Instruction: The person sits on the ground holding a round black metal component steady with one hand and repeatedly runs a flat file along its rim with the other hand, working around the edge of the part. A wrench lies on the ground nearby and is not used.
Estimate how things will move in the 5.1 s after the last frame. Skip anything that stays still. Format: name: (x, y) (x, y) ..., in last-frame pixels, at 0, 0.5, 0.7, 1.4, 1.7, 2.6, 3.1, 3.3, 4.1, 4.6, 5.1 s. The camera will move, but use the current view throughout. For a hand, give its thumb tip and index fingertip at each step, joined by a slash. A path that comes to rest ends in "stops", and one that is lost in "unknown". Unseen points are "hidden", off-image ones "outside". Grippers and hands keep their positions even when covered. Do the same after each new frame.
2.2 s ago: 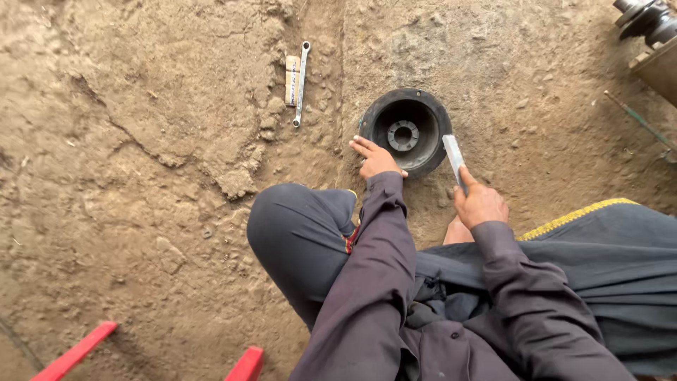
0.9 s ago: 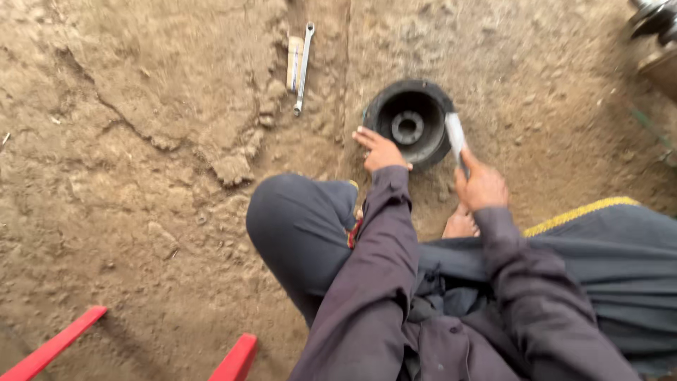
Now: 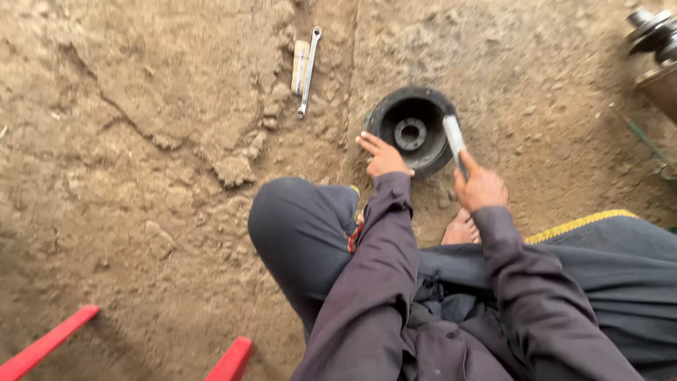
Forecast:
flat file with green handle: (457, 145) (455, 126) (456, 126) (589, 149) (533, 163) (463, 186) (465, 175) (465, 165) (468, 162) (463, 165) (462, 152)
left hand: (413, 173)/(359, 134) (413, 173)/(359, 133) (411, 172)/(358, 132) (378, 133)/(356, 142) (390, 151)/(367, 161) (416, 172)/(362, 128) (428, 171)/(365, 142) stops
right hand: (453, 166)/(460, 142) (453, 156)/(458, 133) (455, 153)/(460, 132) (545, 170)/(577, 151) (510, 175)/(526, 159) (461, 212)/(470, 193) (465, 200)/(472, 186) (464, 191)/(472, 173) (467, 189)/(482, 190) (462, 185)/(477, 180) (462, 182)/(477, 166)

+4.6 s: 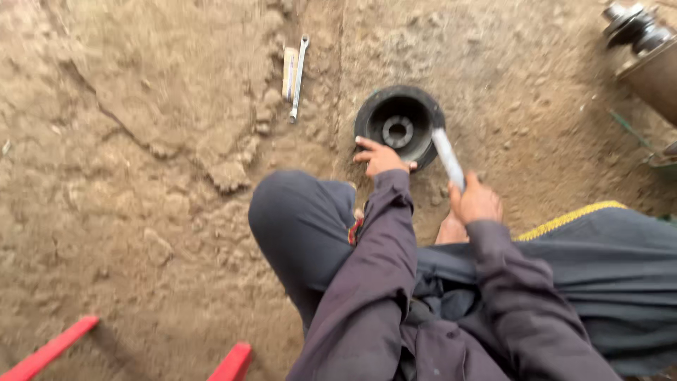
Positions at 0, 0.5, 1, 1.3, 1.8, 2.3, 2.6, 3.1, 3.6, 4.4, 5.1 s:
flat file with green handle: (450, 159) (447, 147) (444, 148) (445, 152) (444, 145) (448, 155) (451, 158) (454, 144) (450, 154) (449, 131) (444, 129)
right hand: (449, 179)/(464, 174) (449, 176)/(463, 160) (446, 174)/(457, 152) (446, 174)/(456, 152) (446, 175)/(457, 154) (448, 177)/(459, 157) (451, 178)/(463, 157) (455, 172)/(466, 152) (451, 175)/(461, 154) (450, 162)/(461, 142) (446, 160)/(456, 139)

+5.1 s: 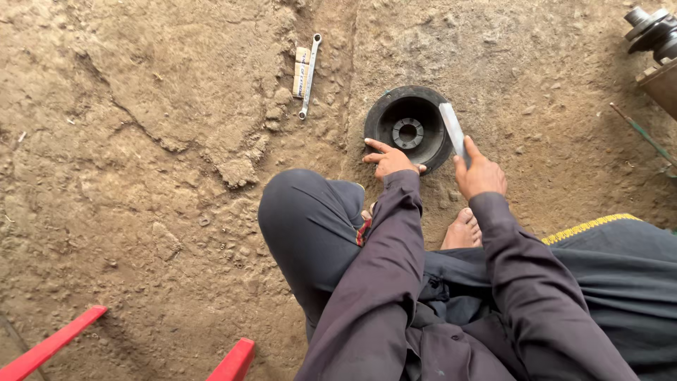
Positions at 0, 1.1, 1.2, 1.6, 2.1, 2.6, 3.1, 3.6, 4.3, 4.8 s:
flat file with green handle: (456, 132) (452, 136) (452, 138) (452, 137) (455, 134) (459, 179) (457, 172) (461, 164) (462, 150) (464, 168)
left hand: (424, 167)/(361, 139) (424, 167)/(361, 139) (423, 167)/(360, 140) (423, 167)/(361, 139) (425, 166)/(361, 138) (424, 166)/(361, 138) (424, 165)/(361, 137) (424, 167)/(361, 139) (423, 167)/(360, 138) (411, 143)/(351, 144)
right hand: (458, 163)/(468, 143) (452, 161)/(463, 139) (453, 159)/(464, 137) (453, 162)/(465, 140) (455, 163)/(468, 143) (459, 199)/(470, 178) (457, 195)/(470, 173) (462, 192)/(474, 171) (463, 180)/(474, 161) (471, 184)/(471, 175)

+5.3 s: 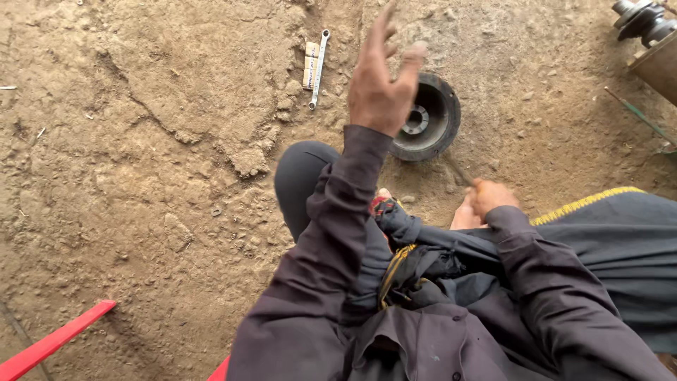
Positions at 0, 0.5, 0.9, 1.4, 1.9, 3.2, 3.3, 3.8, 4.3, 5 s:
flat file with green handle: (462, 174) (479, 156) (473, 162) (578, 98) hidden (472, 155) (472, 158) (466, 158) (475, 146) (470, 154)
left hand: (416, 49)/(384, 7) (440, 40)/(416, 12) (442, 43)/(419, 15) (446, 41)/(421, 13) (447, 42)/(426, 12) (412, 141)/(367, 145) (413, 142)/(367, 145) (415, 138)/(370, 140) (416, 138)/(370, 140) (423, 139)/(376, 144)
right hand: (469, 191)/(470, 192) (494, 169)/(498, 163) (491, 175)/(495, 172) (546, 136)/(546, 139) (478, 170)/(482, 166) (478, 180)/(484, 166) (482, 180)/(479, 172) (483, 186)/(478, 167) (479, 161)/(480, 149) (476, 168)/(480, 169)

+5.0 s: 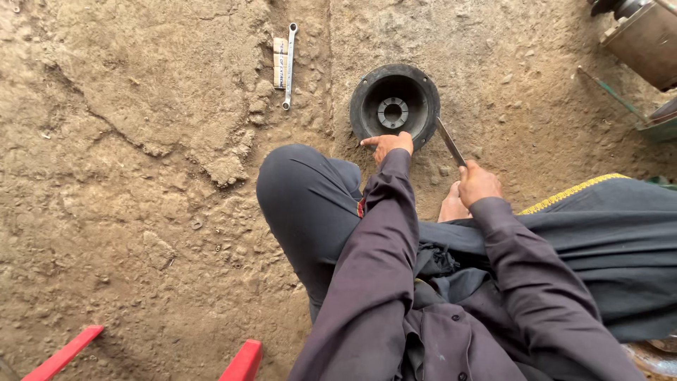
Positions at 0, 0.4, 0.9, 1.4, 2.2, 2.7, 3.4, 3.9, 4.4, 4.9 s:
flat file with green handle: (452, 147) (450, 143) (449, 113) (452, 139) (442, 113) (443, 117) (449, 138) (465, 128) (478, 129) (461, 127)
left hand: (402, 135)/(355, 143) (404, 137)/(357, 144) (413, 135)/(367, 151) (413, 134)/(368, 152) (414, 134)/(367, 151) (414, 132)/(369, 150) (415, 129)/(400, 134) (413, 127)/(384, 145) (413, 134)/(398, 138) (404, 139)/(368, 138)
right hand: (459, 162)/(463, 162) (453, 159)/(461, 162) (452, 134)/(459, 136) (456, 157)/(464, 157) (448, 137)/(456, 135) (446, 134)/(453, 134) (450, 131)/(456, 135) (452, 147)/(465, 146) (459, 147)/(483, 136) (453, 152)/(470, 135)

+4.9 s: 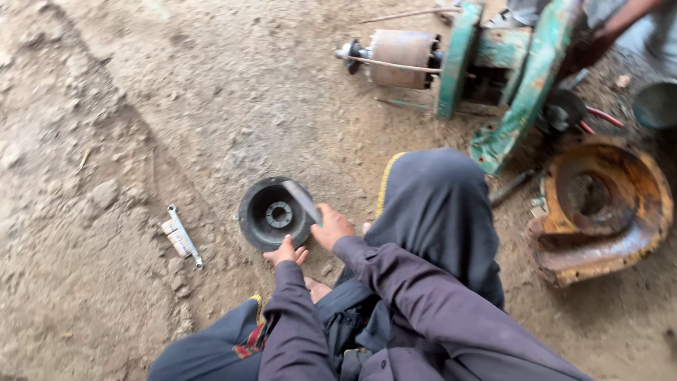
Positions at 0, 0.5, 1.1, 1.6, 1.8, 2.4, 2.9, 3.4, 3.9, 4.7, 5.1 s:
round black metal housing: (277, 215) (268, 216) stops
flat file with green handle: (307, 204) (309, 215) (300, 202) (311, 210) (296, 191) (292, 195) (305, 203) (292, 193) (301, 201) (293, 196) (303, 201)
left hand: (287, 233)/(266, 248) (260, 244)/(225, 250) (266, 241)/(228, 244) (271, 238)/(229, 244) (268, 241)/(226, 240) (289, 231)/(241, 251) (286, 234)/(231, 244) (283, 238)/(227, 241) (284, 238)/(230, 242) stops
right hand: (313, 224)/(319, 203) (318, 232)/(321, 212) (313, 218)/(313, 203) (319, 222)/(315, 204) (311, 210)/(313, 198) (308, 212)/(308, 200) (315, 216)/(310, 199) stops

